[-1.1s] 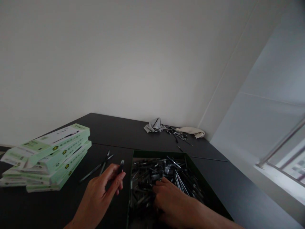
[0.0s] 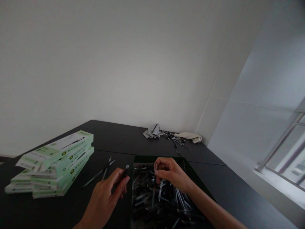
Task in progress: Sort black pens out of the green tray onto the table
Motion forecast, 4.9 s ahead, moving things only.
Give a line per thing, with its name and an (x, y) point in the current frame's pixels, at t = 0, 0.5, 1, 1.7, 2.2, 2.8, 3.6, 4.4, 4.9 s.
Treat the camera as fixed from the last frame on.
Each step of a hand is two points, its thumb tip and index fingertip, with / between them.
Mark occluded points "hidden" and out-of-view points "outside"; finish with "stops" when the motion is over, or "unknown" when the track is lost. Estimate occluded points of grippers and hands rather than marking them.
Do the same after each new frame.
black pen barrel: (123, 179) (124, 179) (124, 179) (124, 179) (124, 179) (123, 179) (124, 179) (126, 191) (128, 198)
thin ink refill: hidden hidden hidden hidden hidden hidden (173, 171) (164, 157) (155, 154)
left hand: (129, 179)/(125, 185) (129, 179)/(126, 185) (129, 180)/(126, 185) (128, 180)/(126, 183) (129, 180)/(126, 184) (129, 180)/(125, 184) (129, 181)/(126, 184) (132, 193)/(133, 191) (136, 201)/(135, 205)
right hand: (155, 173)/(156, 173) (162, 165)/(160, 165) unknown

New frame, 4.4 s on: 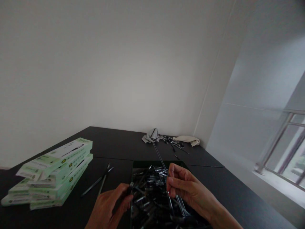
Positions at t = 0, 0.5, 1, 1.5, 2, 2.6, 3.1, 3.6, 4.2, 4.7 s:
black pen barrel: (125, 196) (128, 203) (129, 208) (129, 208) (126, 205) (122, 190) (119, 186) (119, 184) (120, 184) (122, 185)
thin ink refill: (161, 160) (152, 157) (154, 166) (155, 168) (134, 191) hidden hidden hidden hidden hidden
left hand: (131, 197)/(132, 196) (135, 205)/(135, 209) (138, 209)/(136, 214) (138, 210)/(136, 214) (136, 205)/(136, 211) (125, 189)/(127, 190) (123, 185)/(125, 185) (123, 184)/(125, 186) (124, 186)/(125, 188) (127, 186)/(127, 192)
right hand: (168, 178)/(171, 178) (151, 171)/(146, 178) (141, 184)/(140, 193) (141, 186)/(140, 194) (137, 192)/(132, 192) (145, 181)/(139, 174) (149, 187)/(152, 190) (147, 176)/(142, 174) (135, 176)/(136, 171) (134, 175)/(135, 171)

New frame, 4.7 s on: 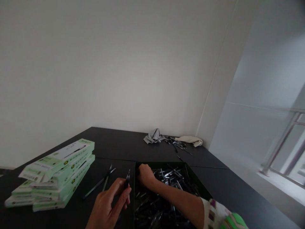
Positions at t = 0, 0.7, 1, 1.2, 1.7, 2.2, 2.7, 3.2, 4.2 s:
black pen barrel: (125, 188) (128, 189) (128, 191) (129, 190) (135, 204) (136, 205) (135, 206) (131, 202) (127, 199)
small metal pen tip: hidden hidden hidden hidden (150, 194) (152, 198) (150, 197) (143, 195) (140, 192)
left hand: (130, 189)/(130, 195) (132, 192)/(133, 195) (133, 192)/(132, 197) (133, 192)/(132, 198) (140, 206)/(142, 204) (140, 209)/(143, 207) (140, 209)/(142, 210) (141, 200)/(137, 215) (138, 198)/(134, 213)
right hand: (136, 177)/(138, 172) (137, 177)/(139, 174) (138, 183)/(139, 178) (139, 181)/(140, 181) (153, 197)/(155, 198) (154, 202)/(157, 203) (152, 202)/(153, 199) (144, 192)/(148, 204) (142, 189)/(146, 197)

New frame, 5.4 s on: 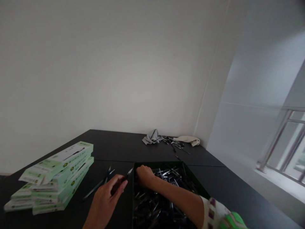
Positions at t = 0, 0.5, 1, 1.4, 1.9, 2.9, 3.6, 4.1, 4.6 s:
black pen barrel: (120, 184) (120, 185) (121, 185) (128, 201) (127, 199) (127, 197) (127, 198) (127, 199) (128, 201)
small metal pen tip: (130, 172) (131, 172) (133, 174) (143, 190) (141, 189) (141, 187) (141, 188) (143, 190) (144, 192)
clear pen cap: hidden hidden (140, 174) (155, 176) (152, 177) (147, 178) (149, 178) (153, 187) (154, 185)
left hand: (127, 182)/(125, 181) (127, 183)/(126, 183) (128, 184)/(128, 183) (138, 201)/(139, 201) (137, 198)/(139, 198) (137, 196)/(137, 200) (137, 196)/(137, 203) (136, 200)/(139, 199) (138, 200)/(139, 205)
right hand: (135, 178)/(136, 173) (135, 184)/(135, 178) (140, 179)/(137, 176) (156, 173)/(157, 172) (154, 178)/(154, 176) (151, 174)/(151, 174) (149, 178)/(146, 175) (150, 192)/(148, 189) (149, 192)/(149, 189)

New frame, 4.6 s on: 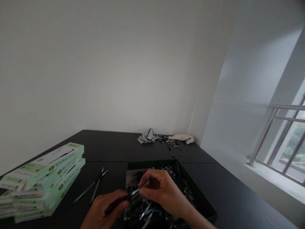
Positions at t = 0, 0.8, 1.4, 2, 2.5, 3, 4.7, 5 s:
black pen barrel: (118, 202) (118, 203) (110, 182) (106, 181) (107, 179) (107, 179) (108, 180) (113, 182)
clear pen cap: (144, 185) (136, 189) (117, 166) (112, 163) (113, 164) (113, 164) (115, 165) (121, 170)
left hand: (128, 201)/(129, 206) (130, 198)/(130, 214) (115, 178)/(118, 176) (111, 174)/(113, 175) (112, 175)/(114, 176) (112, 175)/(113, 176) (113, 176)/(115, 176) (117, 180)/(120, 181)
right hand: (139, 192)/(139, 190) (130, 197)/(132, 194) (138, 200)/(131, 189) (139, 200)/(135, 183) (146, 180)/(142, 176) unknown

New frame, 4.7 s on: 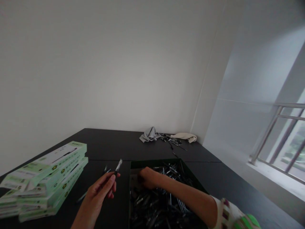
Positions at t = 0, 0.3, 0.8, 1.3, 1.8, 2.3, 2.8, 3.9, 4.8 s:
black pen barrel: (112, 181) (117, 182) (121, 191) (123, 196) (121, 195) (122, 198) (125, 201) (128, 205) (131, 206)
clear pen cap: (119, 165) (126, 170) (133, 179) (138, 184) (137, 184) (136, 190) (138, 192) (138, 193) (142, 198)
black pen clip: hidden (142, 172) (142, 173) (140, 179) (139, 179) (142, 186) (142, 187) (142, 188) (147, 193)
left hand: (118, 176)/(119, 177) (121, 181)/(124, 181) (129, 187)/(131, 192) (133, 193)/(134, 195) (132, 192)/(133, 198) (133, 195)/(132, 207) (132, 196)/(130, 212) (131, 197)/(132, 207) (137, 203)/(135, 217)
right hand: (139, 185)/(139, 182) (142, 169)/(138, 170) (143, 173)/(143, 174) (141, 175)/(142, 177) (141, 184)/(140, 182) (140, 189)/(140, 187) (143, 189)/(143, 188) (143, 188)/(138, 189) (147, 196)/(143, 195)

